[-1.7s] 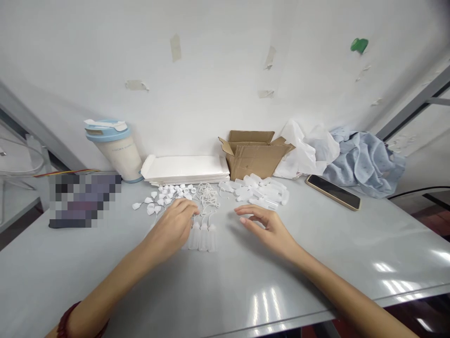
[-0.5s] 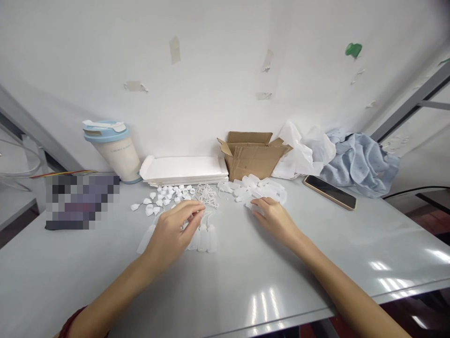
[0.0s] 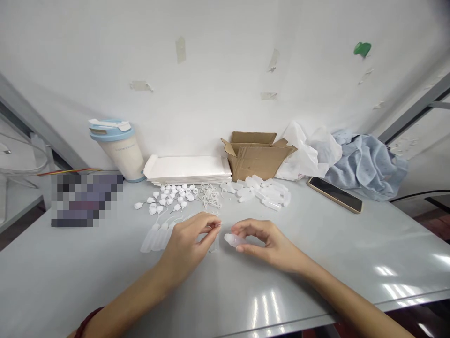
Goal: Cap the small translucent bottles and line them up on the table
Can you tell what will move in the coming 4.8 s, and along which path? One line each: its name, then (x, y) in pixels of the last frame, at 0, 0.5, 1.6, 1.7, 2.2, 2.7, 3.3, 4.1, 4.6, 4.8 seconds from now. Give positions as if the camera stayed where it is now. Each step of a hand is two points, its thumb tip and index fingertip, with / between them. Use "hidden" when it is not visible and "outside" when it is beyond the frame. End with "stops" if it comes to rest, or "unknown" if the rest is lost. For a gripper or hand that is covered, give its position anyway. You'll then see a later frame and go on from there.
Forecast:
small translucent bottle: (234, 240) (234, 232) (239, 236) (238, 236) (235, 236) (229, 239) (222, 237) stops
white cap with thin strap: (219, 225) (227, 227) (233, 225) (232, 225) (232, 224) (228, 225) hidden hidden hidden hidden
left hand: (217, 226)/(222, 228) (218, 231)/(231, 228) (221, 239)/(236, 233) (223, 240)/(237, 234) (228, 245)/(236, 226) (228, 242)/(234, 227) (220, 244)/(228, 226) (218, 247)/(228, 230) stops
right hand: (236, 248)/(230, 235) (237, 239)/(232, 226) (238, 238)/(230, 224) (238, 239)/(231, 225) (232, 236)/(231, 228) (226, 231)/(226, 227) (226, 225)/(217, 220) (228, 231)/(223, 233) (230, 232)/(226, 236) (231, 232)/(226, 237)

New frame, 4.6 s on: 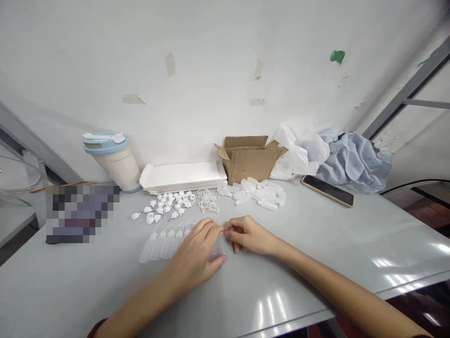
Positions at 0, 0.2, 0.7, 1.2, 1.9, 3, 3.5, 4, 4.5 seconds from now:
small translucent bottle: hidden hidden hidden hidden (243, 202) (227, 222) (226, 226) (226, 228) (227, 231)
white cap with thin strap: hidden hidden hidden hidden (209, 206) (211, 224) (216, 226) (217, 227) (222, 227)
left hand: (219, 253)/(227, 233) (218, 254)/(226, 231) (219, 252)/(225, 228) (207, 223)/(211, 216) (223, 224)/(219, 213) (207, 223)/(211, 229) (210, 228)/(216, 232) (218, 229)/(218, 229) (216, 223)/(221, 237)
right hand: (229, 235)/(225, 240) (229, 236)/(225, 241) (228, 226)/(226, 234) (247, 202)/(240, 200) (254, 204)/(238, 201) (230, 224)/(223, 218) (229, 229)/(221, 223) (230, 232)/(221, 225) (225, 238)/(221, 227)

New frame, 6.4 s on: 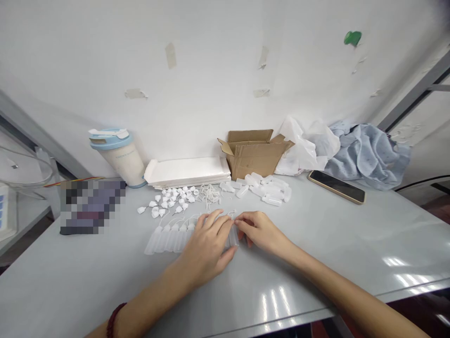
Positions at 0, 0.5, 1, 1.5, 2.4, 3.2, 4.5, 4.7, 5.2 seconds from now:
small translucent bottle: hidden hidden hidden hidden hidden (247, 201) (230, 220) (230, 218) (231, 222)
white cap with thin strap: hidden hidden hidden hidden hidden (201, 198) (216, 212) (220, 214) (224, 216)
left hand: (233, 244)/(237, 225) (234, 245)/(236, 227) (235, 246)/(236, 226) (221, 214)/(220, 205) (211, 197)/(205, 177) (196, 203)/(206, 199) (214, 213)/(219, 215) (216, 216)/(222, 216) (220, 220)/(227, 223)
right hand: (237, 223)/(237, 233) (237, 227)/(233, 233) (237, 223)/(234, 228) (250, 199)/(237, 191) (254, 202)/(247, 199) (251, 205)/(243, 197) (234, 226)/(226, 215) (234, 225)/(227, 213) (232, 228)/(224, 214)

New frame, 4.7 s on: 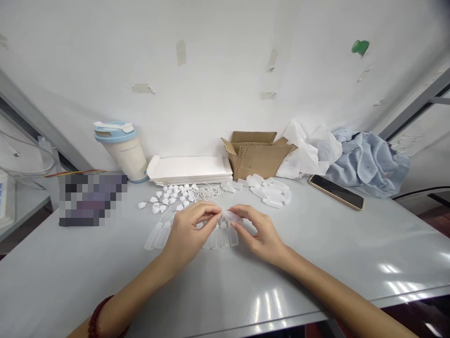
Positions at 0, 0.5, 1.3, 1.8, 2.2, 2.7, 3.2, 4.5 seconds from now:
small translucent bottle: (231, 217) (232, 222) (232, 226) (234, 229) (236, 230) (242, 227) (240, 234) (241, 234)
white cap with thin strap: (222, 212) (226, 215) (228, 213) (233, 214) (236, 216) (241, 215) (240, 221) (240, 221)
left hand: (218, 214)/(224, 215) (222, 219)/(229, 222) (223, 222)/(229, 212) (232, 233)/(239, 213) (233, 236)/(241, 215) (244, 234)/(248, 216) (242, 242)/(246, 225) (249, 244)/(247, 224)
right hand: (235, 224)/(229, 212) (233, 227)/(226, 213) (235, 224)/(228, 215) (236, 219)/(225, 217) (235, 221)/(227, 227) (243, 217)/(244, 224) (246, 220)/(250, 236) (248, 224)/(242, 229)

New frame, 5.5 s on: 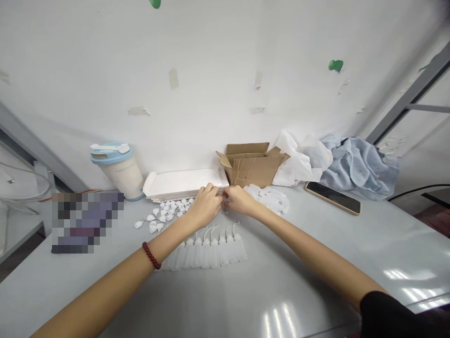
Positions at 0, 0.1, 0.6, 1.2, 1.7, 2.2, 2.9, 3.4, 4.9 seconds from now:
small translucent bottle: hidden hidden (249, 212) (224, 245) (225, 240) (222, 242) (223, 241) (227, 248) (244, 228)
white cap with thin strap: (224, 195) (222, 198) (204, 224) (208, 238) (213, 237) (213, 239) (216, 239) (217, 241) (243, 213)
left hand: (221, 202)/(220, 207) (220, 201)/(220, 204) (204, 221)/(205, 224) (212, 232)/(213, 237) (213, 235)/(214, 246) (210, 234)/(211, 255) (218, 244)/(222, 240) (217, 244)/(221, 241) (247, 231)/(248, 213)
right hand: (227, 202)/(224, 200) (226, 204)/(224, 198) (240, 216)/(241, 210) (222, 252)/(224, 246) (225, 247)/(225, 247) (229, 249)/(222, 254) (234, 245)/(223, 256) (225, 257)/(221, 241) (244, 216)/(243, 213)

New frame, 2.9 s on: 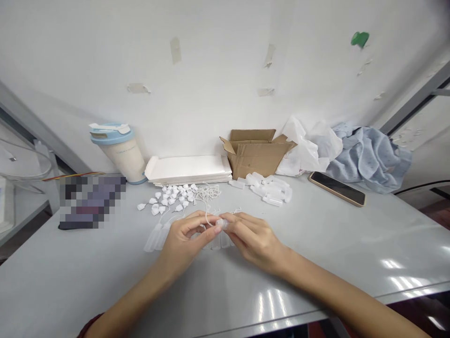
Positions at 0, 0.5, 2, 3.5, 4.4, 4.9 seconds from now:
small translucent bottle: (224, 224) (228, 231) (246, 213) (249, 232) stops
white cap with thin strap: (217, 223) (219, 224) (247, 198) (246, 213) (245, 220) (245, 220)
left hand: (220, 227)/(223, 224) (219, 226)/(223, 224) (249, 216)/(251, 199) (249, 241)/(252, 225) (191, 199)/(187, 205) (200, 188)/(199, 195)
right hand: (236, 228)/(225, 237) (226, 239)/(223, 224) (247, 201)/(246, 199) (252, 213)/(247, 215) (253, 195)/(246, 192) (242, 195)/(238, 194)

